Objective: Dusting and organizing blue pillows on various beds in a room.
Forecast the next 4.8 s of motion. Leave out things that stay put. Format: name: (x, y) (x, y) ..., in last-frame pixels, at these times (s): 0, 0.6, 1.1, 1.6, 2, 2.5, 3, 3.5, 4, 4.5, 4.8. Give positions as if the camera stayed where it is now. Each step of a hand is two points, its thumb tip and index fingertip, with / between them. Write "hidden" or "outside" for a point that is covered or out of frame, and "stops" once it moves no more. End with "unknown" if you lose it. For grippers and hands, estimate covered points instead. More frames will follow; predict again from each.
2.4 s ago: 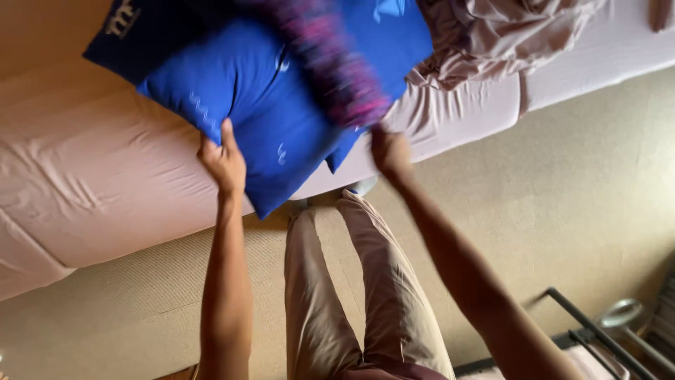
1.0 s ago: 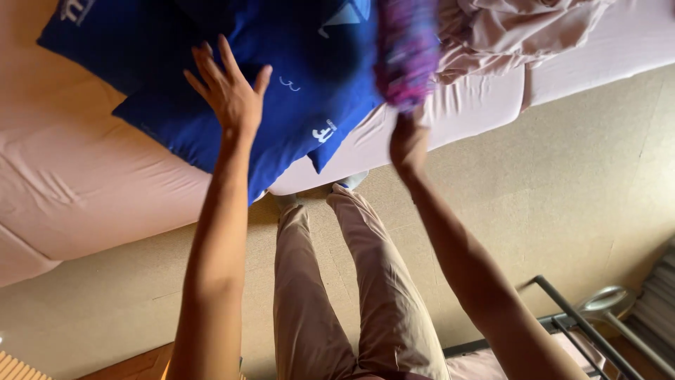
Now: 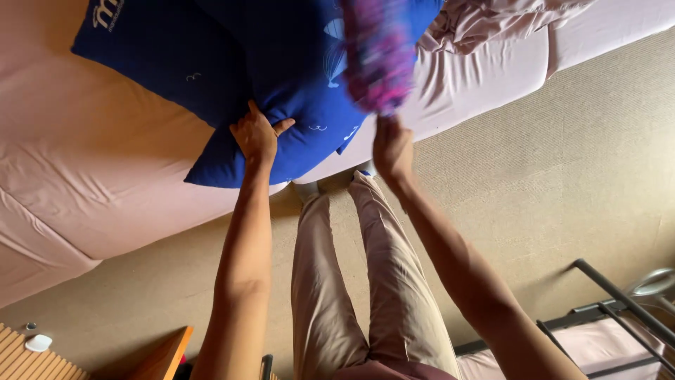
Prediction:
pink and purple fluffy duster: (378, 55) (348, 67) (315, 94) (605, 197) (669, 271) outside outside outside outside outside (488, 360)
blue printed pillow: (301, 84) (305, 86) (342, 163) hidden hidden outside outside outside outside (542, 360) (548, 370)
left hand: (296, 122)/(258, 111) (294, 121)/(257, 110) (273, 109)/(268, 120) (289, 210)/(301, 189) (354, 245)/(362, 219) (609, 169)/(574, 175) (614, 247)/(586, 247) (615, 325)/(589, 316) (597, 349)/(578, 332) (548, 329)/(558, 316) (486, 298)/(497, 299)
right hand: (383, 111)/(377, 115) (381, 137)/(382, 133) (381, 202)/(381, 187) (498, 287)/(475, 290) (543, 325)/(514, 317) (614, 378)/(567, 345) outside/(526, 369) outside outside/(491, 370) (492, 368)/(473, 361) (474, 343)/(461, 336)

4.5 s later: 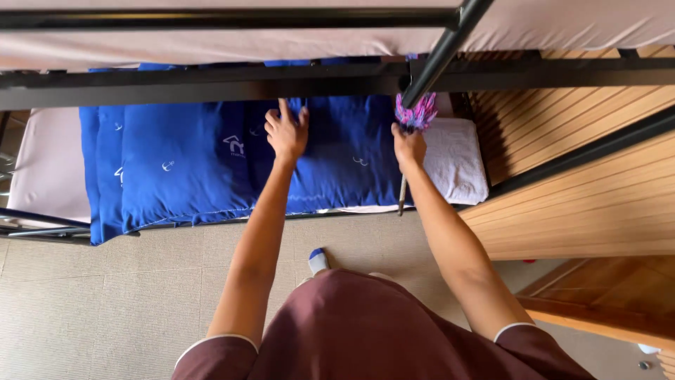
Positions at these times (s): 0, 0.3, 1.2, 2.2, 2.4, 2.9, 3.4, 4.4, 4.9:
pink and purple fluffy duster: (416, 106) (389, 114) (222, 263) outside outside outside outside outside outside
blue printed pillow: (340, 142) (345, 118) (492, 112) hidden hidden hidden hidden hidden hidden
left hand: (308, 114)/(288, 106) (331, 166)/(325, 144) outside outside outside outside outside outside outside
right hand: (393, 127)/(402, 135) (382, 150)/(386, 156) (298, 305)/(305, 305) outside outside outside outside outside outside

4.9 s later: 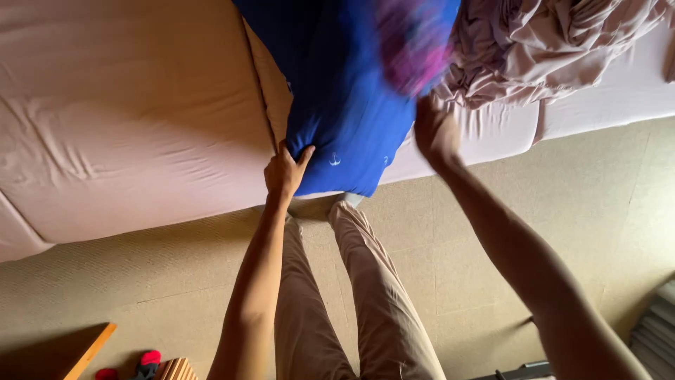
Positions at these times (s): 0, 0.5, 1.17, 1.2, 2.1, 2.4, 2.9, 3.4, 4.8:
pink and purple fluffy duster: (411, 44) (344, 51) (336, 97) (338, 100) (426, 51) (370, 47) (424, 45) (426, 80) (510, 93)
blue printed pillow: (353, 95) (362, 93) (362, 79) (364, 79) (365, 106) (375, 100) (344, 85) (378, 99) (422, 101)
left hand: (314, 148)/(290, 150) (299, 149)/(291, 162) (286, 170)/(264, 135) (286, 160)/(263, 126) (346, 147)/(326, 143) (350, 151)/(330, 148) (338, 90)/(329, 87) (312, 137)/(298, 133) (333, 127)/(327, 129)
right hand: (423, 110)/(425, 112) (410, 118)/(409, 116) (379, 166)/(384, 176) (380, 168)/(385, 178) (433, 113)/(433, 128) (433, 113)/(435, 123) (426, 111)/(414, 136) (420, 146)/(417, 145) (478, 135)/(473, 144)

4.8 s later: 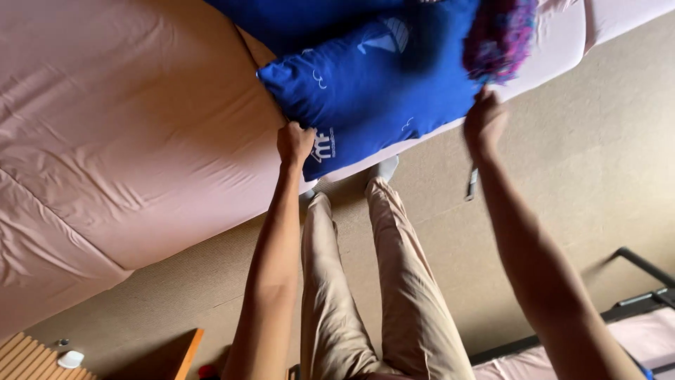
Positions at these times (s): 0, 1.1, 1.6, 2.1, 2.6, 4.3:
pink and purple fluffy duster: (500, 34) (426, 51) (435, 53) (398, 48) (472, 48) (344, 37)
blue printed pillow: (385, 84) (365, 90) (360, 89) (361, 108) (349, 106) (350, 77)
left hand: (309, 130)/(305, 132) (278, 77)/(288, 75) (275, 69)/(278, 69) (268, 123)/(286, 127) (253, 133)/(239, 122) (325, 121)/(299, 102)
right hand: (472, 93)/(469, 104) (417, 113)/(410, 126) (424, 118)/(418, 130) (415, 130)/(420, 130) (458, 116)/(452, 127) (398, 119)/(398, 110)

